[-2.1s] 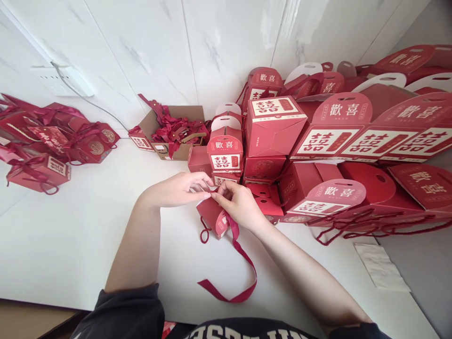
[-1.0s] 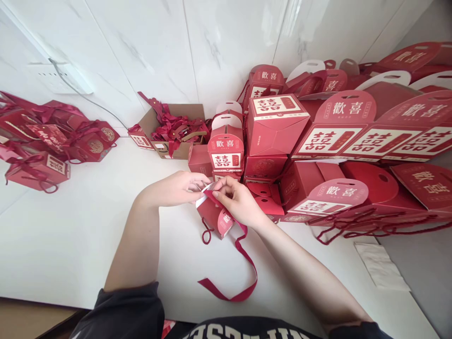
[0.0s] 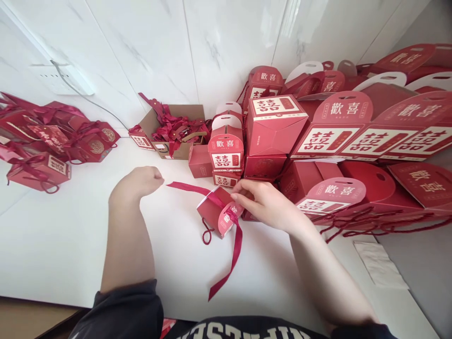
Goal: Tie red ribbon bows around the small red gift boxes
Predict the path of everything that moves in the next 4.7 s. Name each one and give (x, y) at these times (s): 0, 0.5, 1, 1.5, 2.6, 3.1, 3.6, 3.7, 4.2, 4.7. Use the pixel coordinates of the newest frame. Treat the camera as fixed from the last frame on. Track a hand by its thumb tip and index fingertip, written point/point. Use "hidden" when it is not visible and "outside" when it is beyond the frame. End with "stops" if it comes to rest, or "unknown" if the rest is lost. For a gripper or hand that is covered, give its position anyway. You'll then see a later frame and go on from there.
small red gift box: (219, 211) (219, 211) (217, 210) (217, 209) (224, 226) (219, 222) (219, 219) (220, 218) (222, 222) (224, 225)
red satin ribbon: (232, 217) (236, 224) (228, 209) (216, 200) (233, 185) (223, 173) (221, 167) (221, 168) (237, 186) (241, 188)
left hand: (172, 179)/(164, 184) (214, 212)/(208, 200) (212, 218)/(200, 208) (197, 206)/(188, 209) (219, 186)/(222, 173) (231, 165)/(232, 154) (224, 155)/(226, 154) (226, 157)/(227, 156) (220, 226)/(237, 189) (221, 233)/(232, 207)
right hand: (234, 196)/(235, 202) (232, 217)/(240, 218) (231, 211)/(232, 208) (245, 196)/(245, 203) (271, 166)/(291, 146) (235, 165)/(251, 134) (231, 164)/(242, 140) (236, 160)/(239, 144) (251, 166)/(254, 175) (263, 166)/(267, 174)

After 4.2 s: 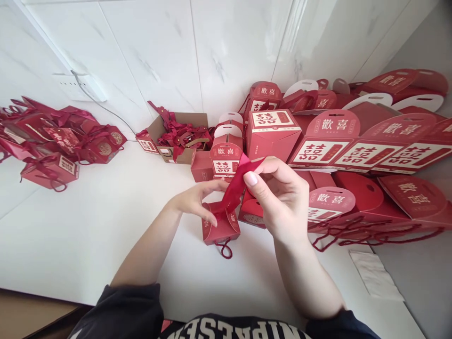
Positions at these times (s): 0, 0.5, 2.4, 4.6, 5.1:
small red gift box: (221, 224) (223, 227) (232, 231) (240, 236) (241, 237)
red satin ribbon: (235, 190) (238, 192) (232, 191) (253, 190) (249, 190)
left hand: (219, 227)/(236, 193) (219, 235)/(231, 211) (232, 234)/(236, 231) (241, 233)/(247, 231) (242, 235)/(245, 231)
right hand: (248, 173)/(250, 182) (257, 174)/(261, 181) (256, 177)/(259, 180) (267, 180)/(267, 187) (261, 171)/(255, 174)

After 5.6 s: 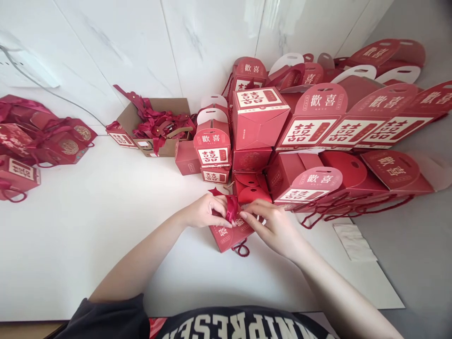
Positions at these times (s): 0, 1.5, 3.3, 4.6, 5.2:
small red gift box: (232, 230) (229, 231) (232, 211) (214, 218) (212, 218)
red satin ribbon: (232, 209) (228, 208) (215, 217) (220, 202) (202, 210)
left hand: (233, 229)/(234, 228) (233, 229)/(235, 228) (230, 210)/(216, 219) (221, 209)/(205, 218) (219, 212)/(217, 215)
right hand: (245, 215)/(245, 223) (242, 222)/(237, 224) (206, 245)/(189, 249) (227, 219)/(222, 213) (223, 221)/(217, 213)

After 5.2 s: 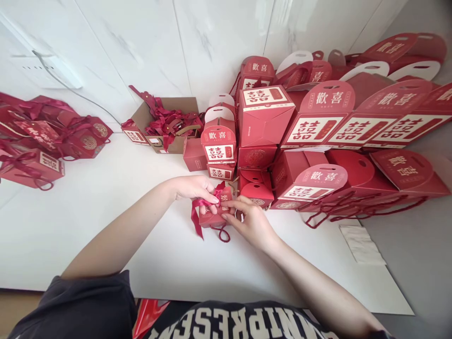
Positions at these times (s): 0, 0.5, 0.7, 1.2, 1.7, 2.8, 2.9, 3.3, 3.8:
red satin ribbon: (207, 202) (209, 200) (210, 199) (216, 205) (218, 221) (212, 221) (211, 220) (212, 219) (213, 215)
left hand: (222, 205)/(221, 208) (219, 204)/(217, 208) (216, 205)/(216, 208) (216, 206)/(216, 208) (211, 207)/(211, 211) (211, 208)/(213, 212) (210, 207)/(214, 209) stops
right hand: (226, 214)/(221, 206) (213, 190)/(216, 199) (217, 188)/(220, 193) (222, 223)/(220, 223) (229, 267)/(232, 271) (223, 203)/(221, 204) (224, 203)/(220, 202) (223, 204)/(216, 201) (225, 198)/(219, 195)

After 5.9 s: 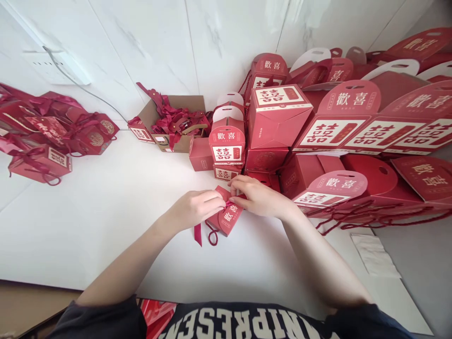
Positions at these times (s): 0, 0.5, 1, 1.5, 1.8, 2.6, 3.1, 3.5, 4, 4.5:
small red gift box: (224, 211) (224, 211) (225, 210) (220, 208) (220, 208) (219, 208) (216, 210) (218, 217) stops
red satin ribbon: (227, 204) (225, 205) (224, 205) (220, 204) (220, 204) (218, 205) (215, 206) (218, 211) (216, 214) (213, 213)
left hand: (221, 206)/(224, 207) (216, 201)/(209, 208) (210, 203)/(202, 211) (212, 203)/(201, 214) (212, 203)/(206, 212) (208, 205)/(194, 215) (200, 209)/(188, 224) (205, 211)/(190, 223) (206, 213)/(189, 223) (197, 220)/(193, 230)
right hand: (233, 198)/(235, 200) (237, 197)/(244, 202) (240, 199)/(251, 207) (232, 202)/(240, 210) (231, 203)/(242, 209) (232, 200)/(243, 207) (230, 200)/(241, 206) (232, 205)/(244, 212) stops

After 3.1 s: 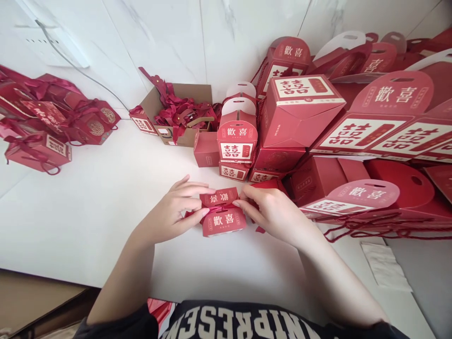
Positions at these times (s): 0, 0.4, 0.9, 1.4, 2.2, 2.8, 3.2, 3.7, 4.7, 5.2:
small red gift box: (222, 212) (224, 218) (222, 220) (221, 218) (220, 220) (218, 224) (218, 223) (218, 223) (222, 224) (222, 223)
left hand: (205, 210)/(192, 225) (210, 211)/(194, 223) (211, 214)/(193, 224) (201, 221)/(196, 231) (222, 212)/(222, 214) (222, 217)/(224, 213) (223, 213)/(222, 213) (220, 208)/(212, 209) (215, 212)/(218, 210) (217, 214)/(219, 221)
right hand: (238, 201)/(250, 209) (239, 207)/(251, 215) (237, 211)/(251, 220) (239, 210)/(251, 216) (236, 209)/(249, 219) (227, 219)/(216, 214) (224, 214)/(220, 206) (227, 204)/(227, 210) (228, 215)/(224, 217) (226, 207)/(221, 210)

